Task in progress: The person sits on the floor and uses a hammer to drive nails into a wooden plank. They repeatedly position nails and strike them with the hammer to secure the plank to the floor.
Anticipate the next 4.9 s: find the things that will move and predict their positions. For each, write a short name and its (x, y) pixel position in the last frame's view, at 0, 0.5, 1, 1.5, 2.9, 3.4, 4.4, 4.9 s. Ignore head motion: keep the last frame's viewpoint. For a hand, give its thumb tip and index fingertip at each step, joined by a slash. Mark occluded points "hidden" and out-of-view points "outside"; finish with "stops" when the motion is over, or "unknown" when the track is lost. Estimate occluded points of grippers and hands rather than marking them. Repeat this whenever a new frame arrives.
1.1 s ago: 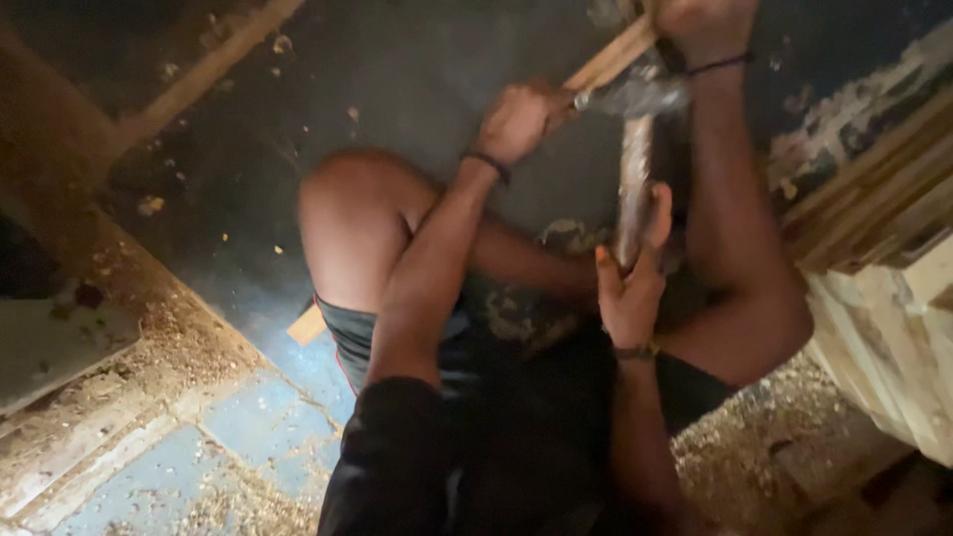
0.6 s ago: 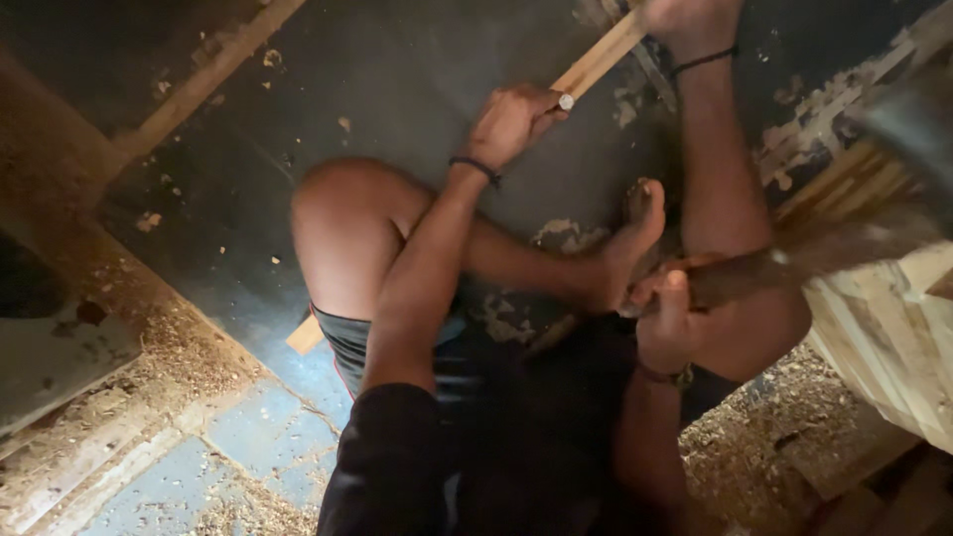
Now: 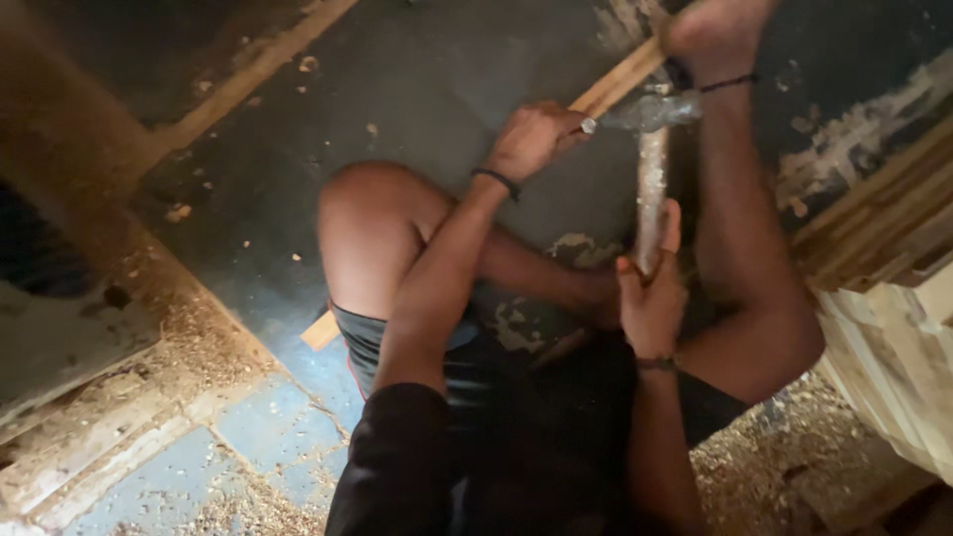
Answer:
hammer with wooden handle: (652, 182) (592, 236) (603, 240) (604, 254) (604, 249) (605, 242) (672, 239) (847, 303)
chisel with round metal head: (579, 130) (564, 113) (555, 121) (519, 131) (536, 142) (578, 128) (583, 141) (582, 143)
long narrow wooden plank: (599, 98) (599, 98) (599, 98) (599, 98) (585, 147) (609, 126) stops
left hand: (580, 136)/(582, 127) (564, 123)/(560, 117) (554, 135)/(552, 127) (532, 136)/(521, 137) (539, 146)/(531, 146) (582, 134)/(582, 123) (584, 144)/(587, 131) (586, 147)/(588, 134)
right hand: (623, 255)/(652, 229) (577, 270)/(578, 280) (598, 259)/(587, 268) (601, 270)/(585, 275) (591, 274)/(587, 276) (589, 264)/(587, 267) (630, 268)/(643, 257) (759, 278)/(753, 278)

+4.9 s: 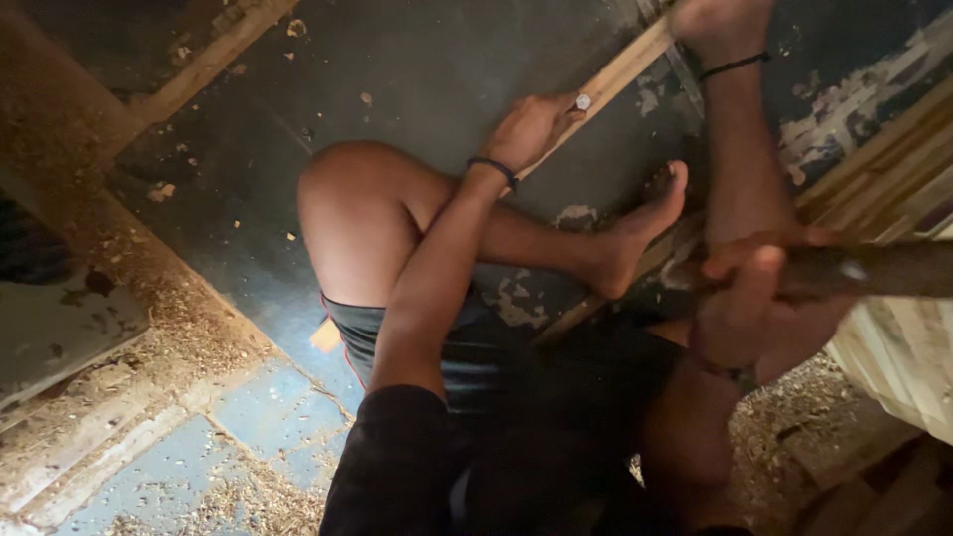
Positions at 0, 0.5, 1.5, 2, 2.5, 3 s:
hammer with wooden handle: (849, 271) (671, 173) (713, 194) (722, 204) (849, 270) (655, 201)
right hand: (758, 247)/(751, 247) (643, 213)/(665, 202) (660, 226)/(697, 221) (659, 239)/(677, 232) (785, 243)/(797, 230) (622, 241)/(632, 248)

